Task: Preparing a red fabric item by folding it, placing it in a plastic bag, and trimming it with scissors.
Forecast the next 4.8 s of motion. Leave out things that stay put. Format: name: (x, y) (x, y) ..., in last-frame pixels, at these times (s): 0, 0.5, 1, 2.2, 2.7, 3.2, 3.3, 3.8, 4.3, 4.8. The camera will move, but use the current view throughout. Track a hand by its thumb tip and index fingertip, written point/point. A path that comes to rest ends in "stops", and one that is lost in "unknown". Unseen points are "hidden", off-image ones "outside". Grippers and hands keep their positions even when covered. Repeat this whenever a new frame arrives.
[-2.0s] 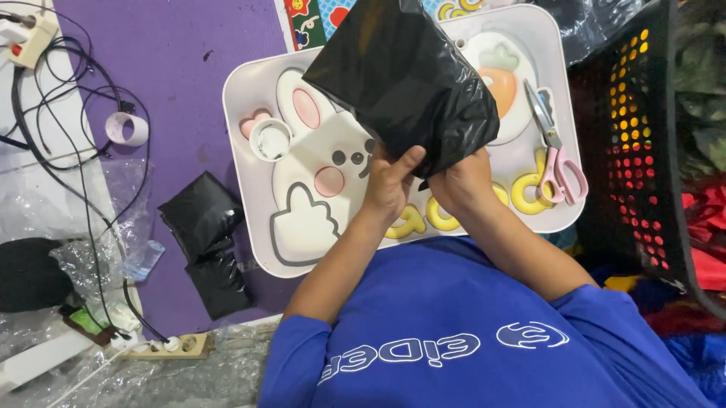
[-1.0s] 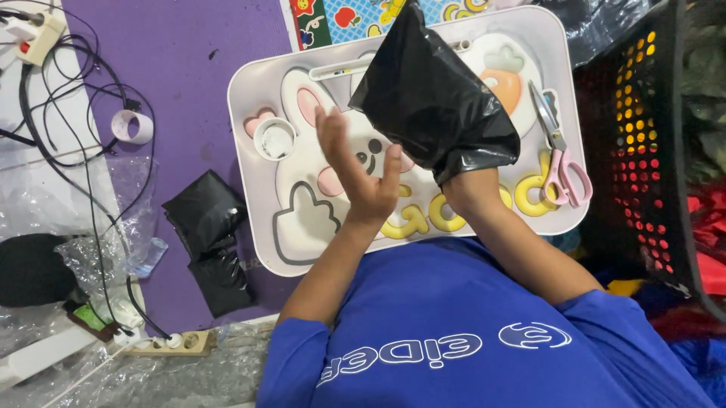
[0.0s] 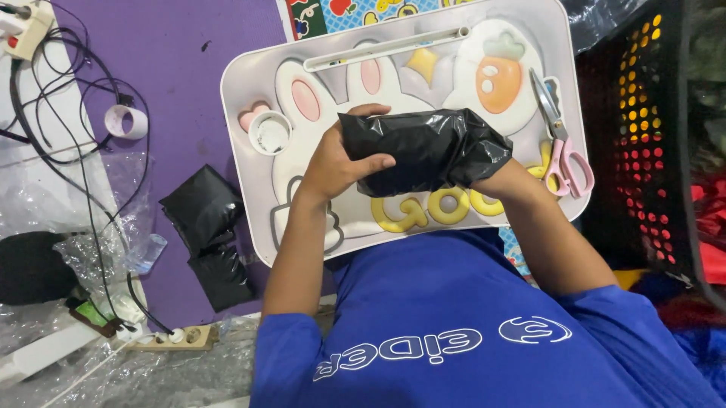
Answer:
black plastic bag: (420, 151) (393, 106) (408, 84) (391, 99) (387, 102) stops
left hand: (396, 168)/(383, 107) (348, 129)/(323, 120) (342, 148)/(349, 132) (418, 164)/(403, 120) (421, 171)/(400, 124) (409, 167)/(402, 125) stops
right hand: (466, 135)/(454, 129) (491, 97)/(496, 83) (435, 133)/(460, 77) (406, 164)/(410, 114) (403, 167)/(407, 117) (412, 169)/(406, 125) stops

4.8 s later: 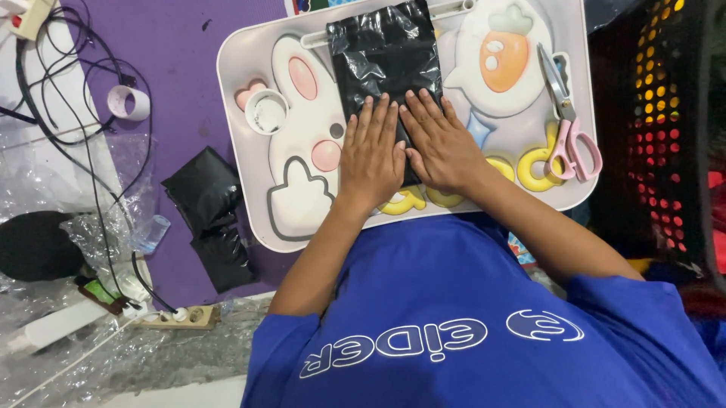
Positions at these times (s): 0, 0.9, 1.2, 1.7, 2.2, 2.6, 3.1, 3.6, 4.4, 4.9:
black plastic bag: (386, 84) (394, 96) (399, 110) (394, 91) (396, 79) (393, 81) (396, 73) (397, 84) stops
left hand: (400, 146)/(395, 107) (402, 146)/(397, 107) (371, 216)/(377, 124) (364, 142)/(370, 123) (361, 97)/(347, 103) (363, 102)/(341, 93) (388, 72)/(379, 30) (389, 83)/(380, 44) (391, 84)/(382, 45) (392, 78)/(380, 38)
right hand: (408, 153)/(402, 109) (427, 195)/(411, 138) (444, 182)/(418, 146) (454, 179)/(437, 102) (435, 103)/(447, 92) (435, 105)/(448, 88) (402, 80)/(410, 29) (396, 94)/(417, 46) (400, 96)/(405, 42) (399, 91)/(404, 48)

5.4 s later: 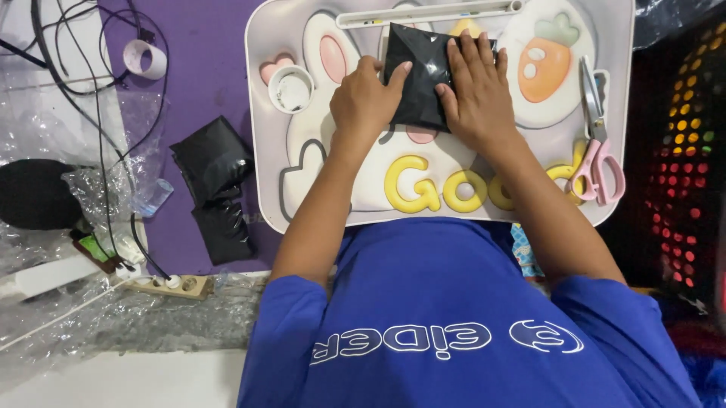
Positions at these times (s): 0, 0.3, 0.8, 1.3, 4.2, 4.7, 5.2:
black plastic bag: (429, 79) (428, 81) (427, 80) (265, 114) (289, 148) stops
left hand: (403, 67)/(375, 70) (405, 76)/(389, 95) (399, 82)/(386, 86) (220, 136)/(220, 130) (226, 93)/(216, 58) (546, 65)/outside outside
right hand: (439, 87)/(453, 42) (439, 88)/(452, 43) (424, 109)/(441, 53) (445, 111)/(458, 72) unknown

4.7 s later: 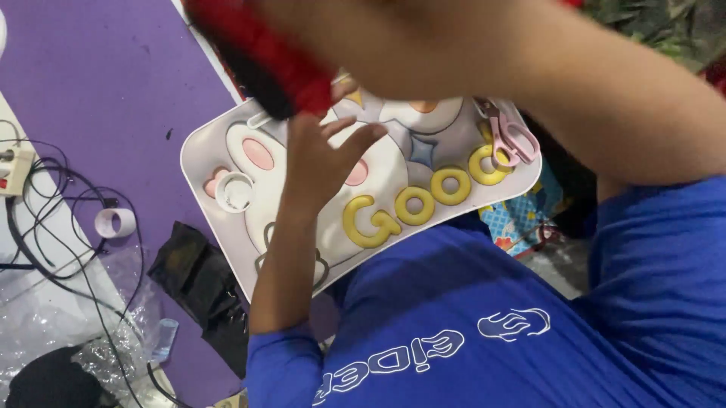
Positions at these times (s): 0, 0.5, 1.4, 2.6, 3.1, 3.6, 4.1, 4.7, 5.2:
red fabric cover with black trim: (267, 54) (245, 105) (229, 191) (333, 168) (336, 177) (329, 178) (315, 188) (311, 191) (308, 187)
left hand: (356, 136)/(277, 65) (190, 161)/(191, 128) (138, 247)/(130, 243) (332, 197)/(327, 173) (282, 203)/(279, 195) (233, 214)/(231, 212) (329, 228)/(329, 231) (376, 189)/(358, 178) (348, 199)/(328, 196)
right hand: (192, 79)/(206, 56) (389, 133)/(391, 72) (438, 149)/(435, 136) (507, 154)/(524, 135) (492, 158)/(507, 139) (482, 155)/(497, 150) (433, 179)/(446, 167) (399, 195)/(412, 193) (408, 189)/(420, 199)

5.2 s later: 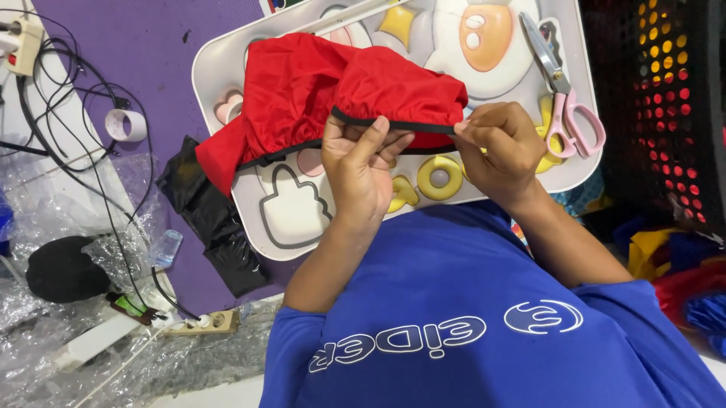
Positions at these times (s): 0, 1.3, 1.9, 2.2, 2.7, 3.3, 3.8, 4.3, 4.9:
red fabric cover with black trim: (338, 96) (348, 101) (340, 104) (338, 105) (341, 108) (327, 112) (341, 120) (334, 122) (362, 117)
left hand: (381, 119)/(359, 112) (361, 134)/(349, 138) (349, 138)/(353, 145) (360, 132)/(362, 124) (352, 129)/(357, 130) (377, 136)/(383, 137) (328, 138)/(325, 160) (346, 133)/(346, 140) (313, 138)/(315, 153)
right hand: (452, 120)/(462, 134) (483, 102)/(485, 109) (488, 112)/(491, 117) (488, 112)/(481, 112) (492, 101)/(487, 108) (445, 119)/(441, 121) (510, 102)/(510, 107) (474, 129)/(478, 108) (489, 109)/(492, 121)

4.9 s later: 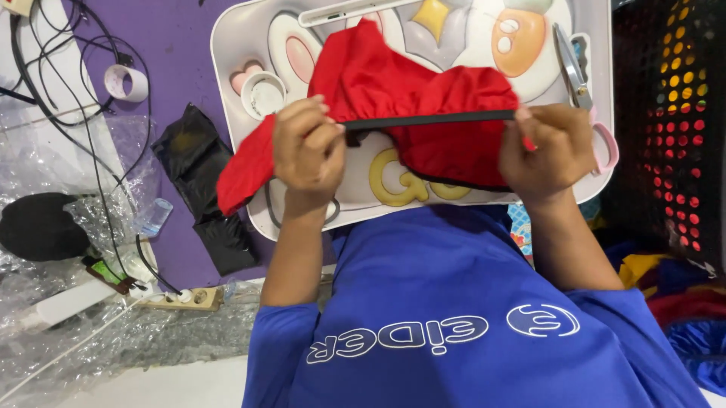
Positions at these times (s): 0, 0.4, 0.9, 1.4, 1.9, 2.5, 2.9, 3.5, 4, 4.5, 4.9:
red fabric cover with black trim: (391, 102) (394, 101) (397, 103) (417, 114) (420, 123) (428, 105) (421, 104) (427, 105) (431, 99) (437, 99) (435, 108)
left hand: (339, 116)/(341, 131) (313, 131)/(306, 149) (297, 135)/(289, 155) (321, 129)/(325, 134) (334, 135)/(357, 122) (391, 158)/(394, 125) (386, 135)/(380, 147) (386, 134)/(385, 142) (400, 138)/(400, 126) (408, 143)/(409, 131) (402, 140)/(400, 121)
right hand: (516, 111)/(518, 123) (543, 116)/(550, 127) (561, 112)/(566, 123) (547, 90)/(536, 89) (518, 84)/(514, 82) (431, 127)/(432, 119) (423, 140)/(435, 132) (450, 124)/(453, 143) (420, 136)/(432, 116) (434, 122)/(426, 135) (432, 130)/(431, 128)

